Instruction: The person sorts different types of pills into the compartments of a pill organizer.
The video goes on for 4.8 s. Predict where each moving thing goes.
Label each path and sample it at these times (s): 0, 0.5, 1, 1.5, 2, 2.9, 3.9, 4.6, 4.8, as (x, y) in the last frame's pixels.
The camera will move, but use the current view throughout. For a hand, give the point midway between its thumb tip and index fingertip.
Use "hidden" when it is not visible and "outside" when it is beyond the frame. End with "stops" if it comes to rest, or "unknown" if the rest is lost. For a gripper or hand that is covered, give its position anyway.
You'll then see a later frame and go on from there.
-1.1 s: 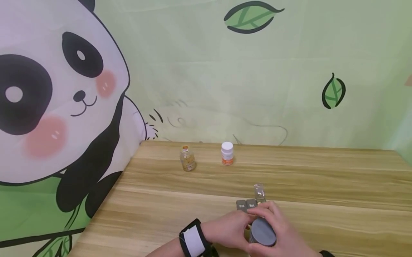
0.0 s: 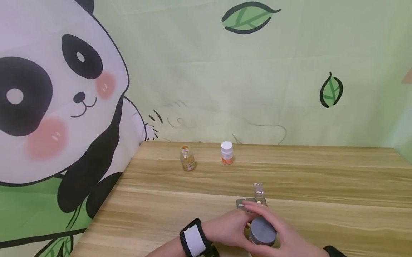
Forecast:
large supplement jar with gray lid: (262, 238) (262, 240) (261, 238) (262, 239) (262, 238) (261, 238) (272, 235) (310, 210) (318, 197)
left hand: (259, 227) (260, 231) (259, 227) (259, 231) (258, 231) (251, 224) (238, 200) stops
right hand: (244, 216) (264, 218) (243, 216) (258, 219) (253, 221) (256, 219) (257, 220) (293, 195) (302, 182)

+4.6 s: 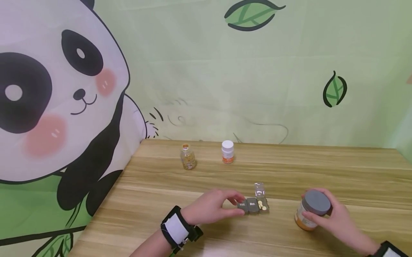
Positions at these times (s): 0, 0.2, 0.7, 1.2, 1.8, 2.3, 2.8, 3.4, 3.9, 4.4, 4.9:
large supplement jar with gray lid: (312, 211) (320, 198) (330, 182) stops
right hand: (295, 195) (304, 182) (316, 166) (263, 174) (251, 184) (255, 198) (255, 204) (255, 206) (247, 199) (246, 198) (247, 188)

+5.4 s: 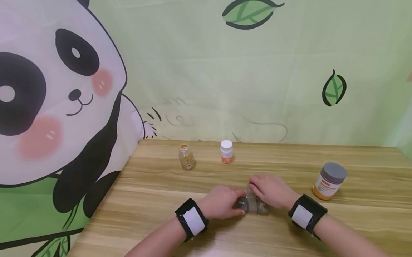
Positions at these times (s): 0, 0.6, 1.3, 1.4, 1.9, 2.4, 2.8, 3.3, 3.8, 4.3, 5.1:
small white pill bottle with orange label: (227, 153) (227, 153) (226, 154) (226, 154) (223, 158) (216, 180) (219, 208) (259, 232) (265, 234) stops
white bottle cap: (227, 144) (227, 144) (226, 145) (226, 145) (222, 149) (215, 172) (219, 199) (261, 226) (267, 227) stops
left hand: (239, 199) (230, 168) (223, 146) (224, 146) (223, 152) (218, 174) (222, 203) (259, 224) (264, 223) (262, 226) (263, 228)
right hand: (244, 182) (263, 184) (264, 192) (263, 192) (266, 195) (269, 202) (270, 207) (259, 216) (251, 219) (252, 221) (266, 218)

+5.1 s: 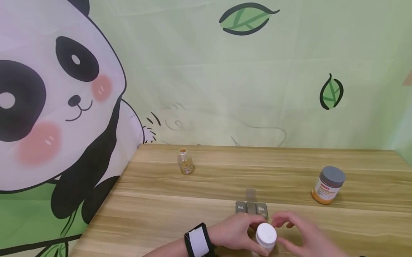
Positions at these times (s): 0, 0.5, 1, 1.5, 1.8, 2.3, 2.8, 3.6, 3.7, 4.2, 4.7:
white bottle cap: (267, 233) (266, 234) (266, 232) (267, 233) (266, 233) (282, 220) (296, 224) (293, 224) (293, 224) (298, 226) (298, 227)
right hand: (265, 222) (246, 227) (258, 222) (260, 225) (251, 224) (263, 211) (281, 214) (280, 218) (279, 219) (282, 222) (278, 219)

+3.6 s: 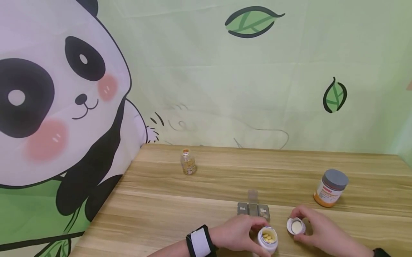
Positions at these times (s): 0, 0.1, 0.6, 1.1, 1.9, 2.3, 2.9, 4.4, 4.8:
small white pill bottle with orange label: (267, 241) (267, 241) (267, 242) (267, 242) (267, 241) (274, 232) (275, 201) (268, 206) (267, 206)
left hand: (262, 233) (262, 233) (263, 234) (261, 233) (241, 205) stops
right hand: (282, 220) (281, 221) (284, 224) (280, 221) (255, 232) (260, 222) (263, 196) (257, 200) (256, 200)

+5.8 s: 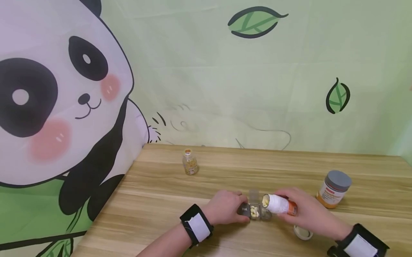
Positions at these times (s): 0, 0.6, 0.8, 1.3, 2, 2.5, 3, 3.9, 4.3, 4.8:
small white pill bottle with orange label: (279, 205) (270, 238) (267, 241) stops
white bottle cap: (304, 231) (304, 231) (304, 231) (304, 231) (304, 231) (304, 231) (295, 217) (268, 236) stops
left hand: (242, 206) (242, 206) (242, 206) (243, 202) (255, 218) (263, 233) stops
right hand: (266, 200) (258, 226) (256, 230) (257, 231) (286, 220) (286, 226) (280, 211) (262, 232) (256, 230) (257, 231)

